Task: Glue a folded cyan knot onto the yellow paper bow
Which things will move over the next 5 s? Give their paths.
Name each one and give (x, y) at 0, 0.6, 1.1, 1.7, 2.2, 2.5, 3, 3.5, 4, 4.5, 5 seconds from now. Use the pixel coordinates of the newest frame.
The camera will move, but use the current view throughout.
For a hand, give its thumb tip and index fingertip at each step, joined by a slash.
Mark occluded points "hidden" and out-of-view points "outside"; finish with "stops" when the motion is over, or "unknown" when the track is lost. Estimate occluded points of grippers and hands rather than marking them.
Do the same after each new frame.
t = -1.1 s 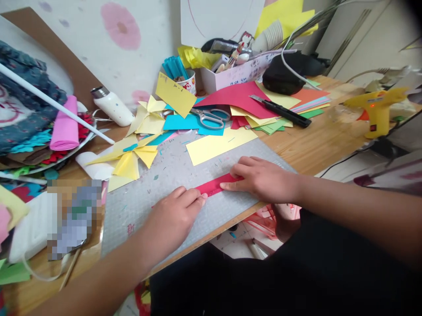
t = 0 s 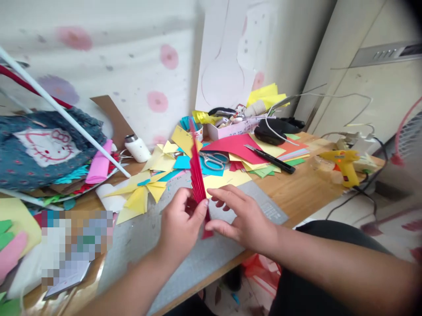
red pleated paper: (198, 180) (208, 219) (209, 219) (209, 217) (208, 218) stops
left hand: (202, 199)/(199, 198) (201, 235)/(202, 240) (201, 231)/(202, 237) (196, 230)/(207, 228) (193, 228)/(202, 226) (193, 229)/(203, 225) (197, 234)/(205, 223) (197, 229)/(201, 233) (194, 226)/(203, 225) (194, 225)/(201, 230) (196, 228)/(200, 232)
right hand: (209, 226)/(208, 197) (219, 219)/(220, 222) (220, 218)/(221, 224) (219, 215)/(213, 221) stops

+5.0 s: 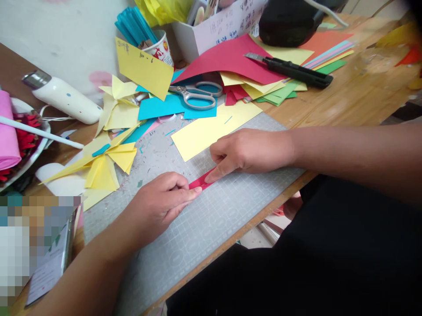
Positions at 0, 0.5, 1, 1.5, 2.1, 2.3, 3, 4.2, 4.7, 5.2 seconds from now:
red pleated paper: (201, 183) (203, 180) (192, 190) (214, 175) (218, 171) (219, 170) (193, 186) (170, 168) (203, 183) (205, 179)
left hand: (190, 197)/(197, 199) (183, 202)/(195, 197) (143, 223)/(160, 217) (202, 190)/(211, 184) (207, 187)/(214, 188) (206, 188)/(214, 188) (192, 193)/(190, 187) (197, 213)/(201, 211) (193, 193)/(195, 199) (188, 191)/(198, 188)
right hand: (223, 172)/(212, 181) (221, 170)/(201, 162) (221, 170)/(212, 160) (220, 172)/(229, 161) (242, 156)/(251, 150) (247, 154)/(255, 145) (212, 174)/(204, 171) (209, 153)/(202, 156) (213, 178)/(214, 180) (218, 172)/(211, 178)

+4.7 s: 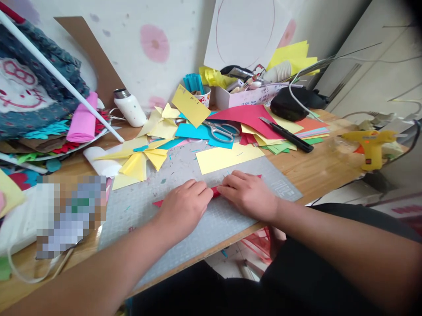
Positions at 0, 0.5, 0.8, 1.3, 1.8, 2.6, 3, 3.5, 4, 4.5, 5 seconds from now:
left hand: (206, 196)/(205, 202) (202, 195)/(208, 196) (203, 194)/(208, 196) (204, 192)/(208, 194) (202, 191)/(212, 190) (199, 189)/(217, 185) (202, 190)/(214, 189) (204, 190)/(212, 191) (207, 192)/(215, 193) (188, 194)/(211, 189) (164, 201)/(188, 195)
right hand: (223, 190)/(222, 192) (227, 187)/(220, 191) (230, 184)/(218, 191) (230, 184)/(220, 189) (234, 181)/(227, 184) (228, 184)/(222, 183) (226, 183)/(221, 187) (227, 182)/(223, 187) (227, 185)/(225, 190) stops

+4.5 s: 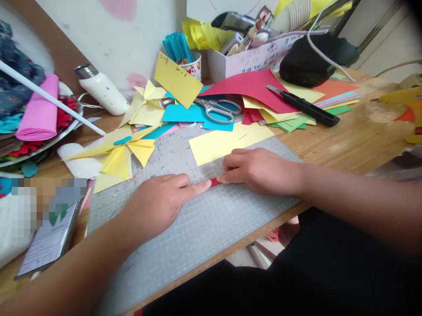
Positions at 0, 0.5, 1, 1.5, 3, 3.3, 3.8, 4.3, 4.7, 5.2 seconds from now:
red pleated paper: (214, 182) (211, 184) (210, 184) (212, 182) (150, 104) (115, 159) (216, 183) (219, 184) (221, 183) (224, 181)
left hand: (181, 192)/(210, 183) (154, 203)/(183, 192) (122, 206)/(150, 193) (218, 232)/(205, 186) (155, 151)/(149, 148) (163, 166)/(168, 148) (209, 200)/(209, 198) (211, 192)/(208, 194) (210, 187)/(211, 196) (206, 187)/(216, 188)
right hand: (230, 178)/(225, 184) (231, 177)/(225, 184) (233, 177)/(222, 184) (237, 179)/(222, 180) (221, 166)/(227, 114) (199, 176)/(183, 158) (234, 178)/(228, 179) (232, 179)/(227, 184) (227, 180)/(231, 185) (228, 178)/(228, 182)

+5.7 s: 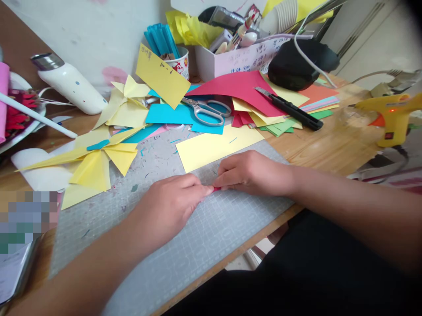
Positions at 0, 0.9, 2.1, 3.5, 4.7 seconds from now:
red pleated paper: (216, 189) (212, 189) (224, 179) (198, 194) (205, 193)
left hand: (202, 197)/(211, 196) (197, 193)/(213, 188) (194, 194)/(215, 191) (186, 201)/(194, 202) (246, 273)/(217, 199)
right hand: (221, 187)/(217, 191) (225, 183)/(220, 187) (257, 164)/(266, 161) (213, 192)/(206, 193) (218, 191)/(210, 196)

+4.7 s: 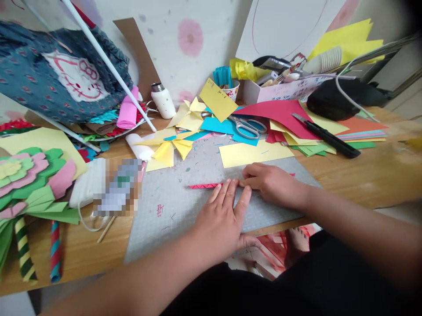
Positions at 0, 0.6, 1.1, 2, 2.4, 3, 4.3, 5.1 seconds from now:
red pleated paper: (237, 183) (235, 184) (229, 184) (238, 181) (251, 180) (289, 240) (271, 256) (273, 189)
left hand: (262, 247)/(247, 188) (246, 243)/(231, 185) (211, 234)/(206, 185) (231, 188)/(229, 183) (232, 183)/(235, 176) (267, 249)/(259, 231) (267, 286)/(256, 294) (189, 243)/(197, 237)
right hand: (248, 183)/(240, 187) (245, 184)/(238, 187) (246, 185)/(240, 187) (253, 181)/(241, 177) (288, 179)/(283, 177) (401, 255)/(369, 230) outside/(410, 182) (279, 165)/(266, 173)

